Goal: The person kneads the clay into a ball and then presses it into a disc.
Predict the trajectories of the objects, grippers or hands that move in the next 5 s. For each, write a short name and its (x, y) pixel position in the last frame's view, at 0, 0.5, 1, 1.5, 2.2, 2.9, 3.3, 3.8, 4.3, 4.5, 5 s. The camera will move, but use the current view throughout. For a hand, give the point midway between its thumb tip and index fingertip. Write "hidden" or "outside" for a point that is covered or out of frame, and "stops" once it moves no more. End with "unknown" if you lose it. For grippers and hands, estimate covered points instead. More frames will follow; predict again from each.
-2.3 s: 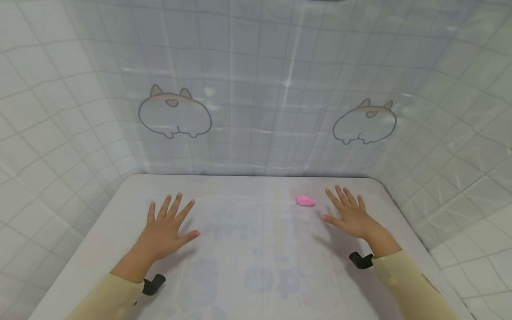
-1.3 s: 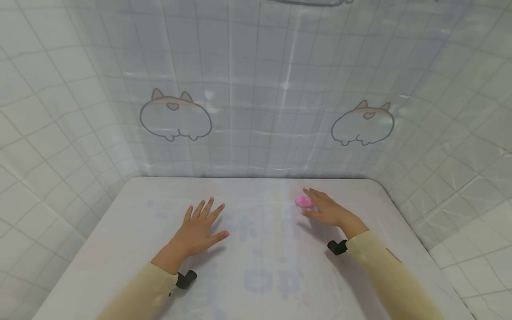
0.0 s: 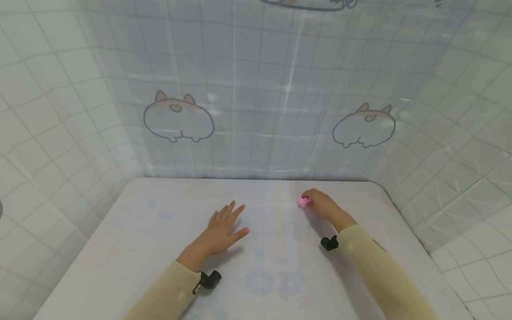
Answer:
pink clay: (305, 202) (306, 194) (292, 197) (274, 208) (258, 220) (259, 226) (260, 228) (260, 226) (266, 224) (271, 225) (271, 223)
left hand: (238, 219) (245, 213) (251, 203) (249, 194) (244, 196) (245, 199) (246, 200) (243, 193) (248, 192) (256, 198) (253, 196)
right hand: (299, 203) (300, 195) (286, 198) (268, 208) (250, 223) (268, 192) (265, 188) (259, 194) (268, 191) (273, 187) (273, 183)

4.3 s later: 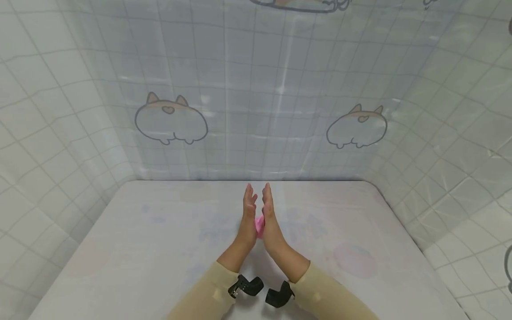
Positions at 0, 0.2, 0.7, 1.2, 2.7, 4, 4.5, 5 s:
left hand: (243, 194) (250, 199) (247, 198) (243, 196) (255, 204) (238, 193) (238, 189) (252, 196)
right hand: (262, 192) (267, 189) (267, 184) (261, 194) (276, 185) (251, 199) (256, 200) (266, 191)

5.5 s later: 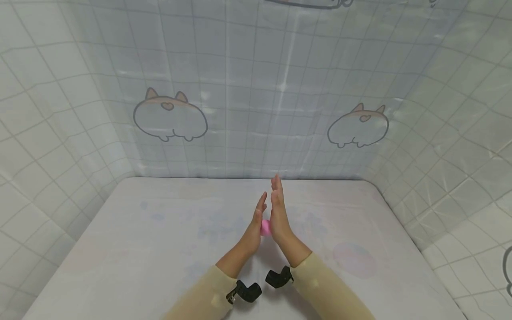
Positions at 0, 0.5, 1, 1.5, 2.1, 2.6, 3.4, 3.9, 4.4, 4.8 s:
pink clay: (266, 228) (262, 228) (255, 230) (254, 230) (259, 233) (262, 229) (257, 229) (256, 229) (257, 228) (262, 228)
left hand: (255, 200) (246, 198) (237, 191) (236, 189) (250, 195) (251, 198) (238, 192) (238, 189) (242, 190) (249, 198)
right hand: (268, 182) (259, 187) (249, 195) (250, 200) (259, 193) (264, 184) (252, 194) (252, 196) (261, 191) (265, 186)

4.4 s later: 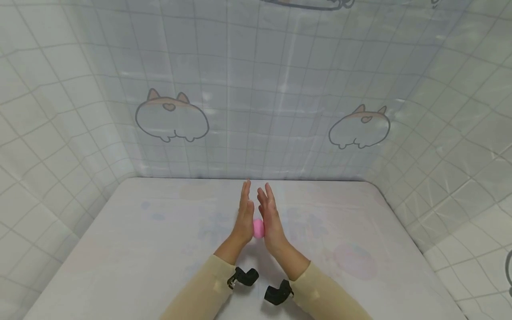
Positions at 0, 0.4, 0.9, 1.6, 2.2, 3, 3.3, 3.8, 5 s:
left hand: (243, 191) (250, 199) (249, 199) (239, 191) (242, 188) (255, 198) (246, 192) (235, 189) (255, 198)
right hand: (262, 192) (266, 186) (263, 184) (252, 196) (257, 198) (270, 182) (258, 188) (247, 198) (269, 185)

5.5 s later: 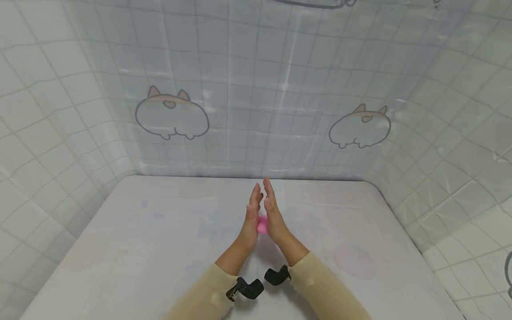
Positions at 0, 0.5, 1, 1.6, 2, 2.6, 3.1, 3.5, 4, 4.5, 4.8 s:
left hand: (245, 194) (234, 187) (244, 189) (254, 199) (244, 195) (230, 182) (247, 191) (250, 196) (246, 192) (235, 186) (228, 184)
right hand: (259, 188) (250, 197) (259, 196) (266, 187) (254, 193) (249, 196) (259, 187) (257, 184) (257, 185) (248, 194) (247, 199)

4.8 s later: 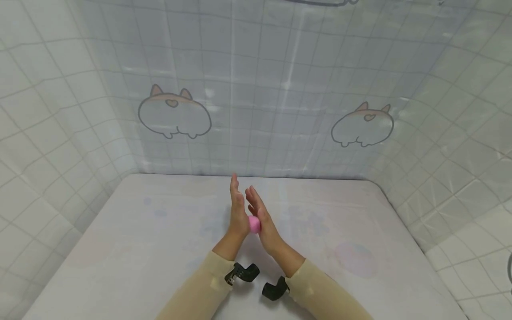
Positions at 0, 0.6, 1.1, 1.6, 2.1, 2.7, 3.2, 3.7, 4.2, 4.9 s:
pink clay: (254, 225) (260, 225) (262, 225) (256, 226) (252, 224) (259, 224) (261, 225) (257, 225) (260, 223) (265, 226)
left hand: (230, 183) (249, 193) (255, 199) (238, 189) (225, 183) (248, 192) (251, 197) (237, 188) (245, 190) (256, 199)
right hand: (248, 198) (257, 188) (261, 186) (247, 192) (244, 203) (257, 192) (259, 187) (246, 198) (258, 193) (265, 185)

